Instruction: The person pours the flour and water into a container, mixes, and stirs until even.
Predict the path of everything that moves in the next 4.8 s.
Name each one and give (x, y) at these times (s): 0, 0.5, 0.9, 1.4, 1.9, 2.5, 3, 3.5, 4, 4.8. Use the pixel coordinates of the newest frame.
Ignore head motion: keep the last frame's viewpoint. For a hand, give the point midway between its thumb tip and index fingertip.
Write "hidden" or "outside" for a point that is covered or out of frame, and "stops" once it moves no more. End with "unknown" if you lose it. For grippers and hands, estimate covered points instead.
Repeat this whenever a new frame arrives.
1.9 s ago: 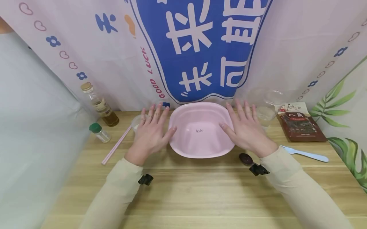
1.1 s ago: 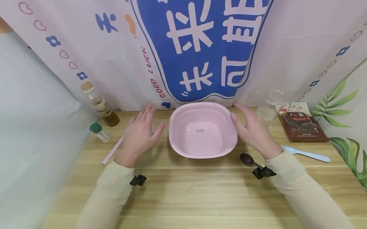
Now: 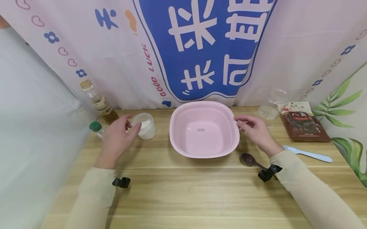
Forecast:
small clear jar of flour: (144, 127) (144, 127) (144, 125) (145, 125) (144, 125) (151, 121) (159, 117) (168, 117) (173, 118) (181, 119)
left hand: (131, 120) (132, 123) (136, 125) (139, 123) (138, 123) (146, 122) (154, 118) (166, 119) (171, 119) (178, 120)

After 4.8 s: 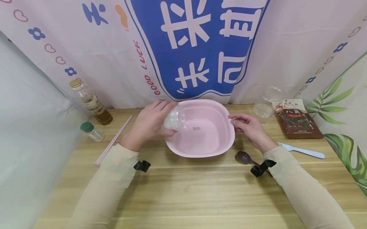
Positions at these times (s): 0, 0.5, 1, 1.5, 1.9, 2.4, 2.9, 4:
small clear jar of flour: (174, 119) (176, 119) (179, 120) (181, 122) (182, 122) stops
left hand: (172, 119) (175, 119) (178, 120) (181, 121) stops

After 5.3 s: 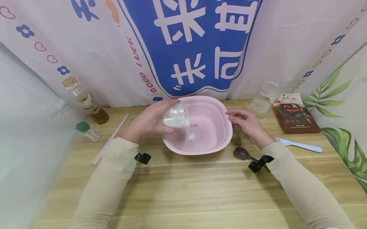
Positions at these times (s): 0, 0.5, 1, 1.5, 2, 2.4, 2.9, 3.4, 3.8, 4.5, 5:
small clear jar of flour: (177, 116) (179, 117) (178, 118) (180, 119) (182, 120) (183, 121) (183, 123) stops
left hand: (174, 117) (175, 117) (174, 117) (177, 117) (181, 121) (183, 122) (181, 123) stops

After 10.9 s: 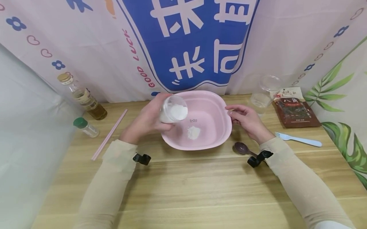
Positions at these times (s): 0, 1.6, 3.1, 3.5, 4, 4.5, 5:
small clear jar of flour: (174, 110) hidden (142, 121) stops
right hand: (222, 111) (222, 111) (223, 112) (223, 112) (225, 111) (232, 110) (243, 109)

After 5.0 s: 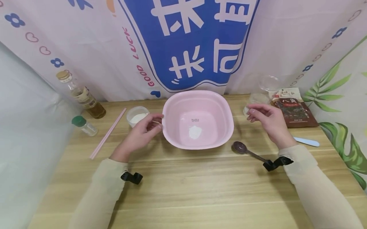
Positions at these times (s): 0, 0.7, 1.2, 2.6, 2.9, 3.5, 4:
tall clear plastic water cup: (262, 94) (262, 94) (262, 94) (263, 99) (261, 102) (249, 107) (244, 109)
right hand: (242, 108) (261, 106) (264, 100) (253, 96) (250, 101) (243, 108) (240, 110)

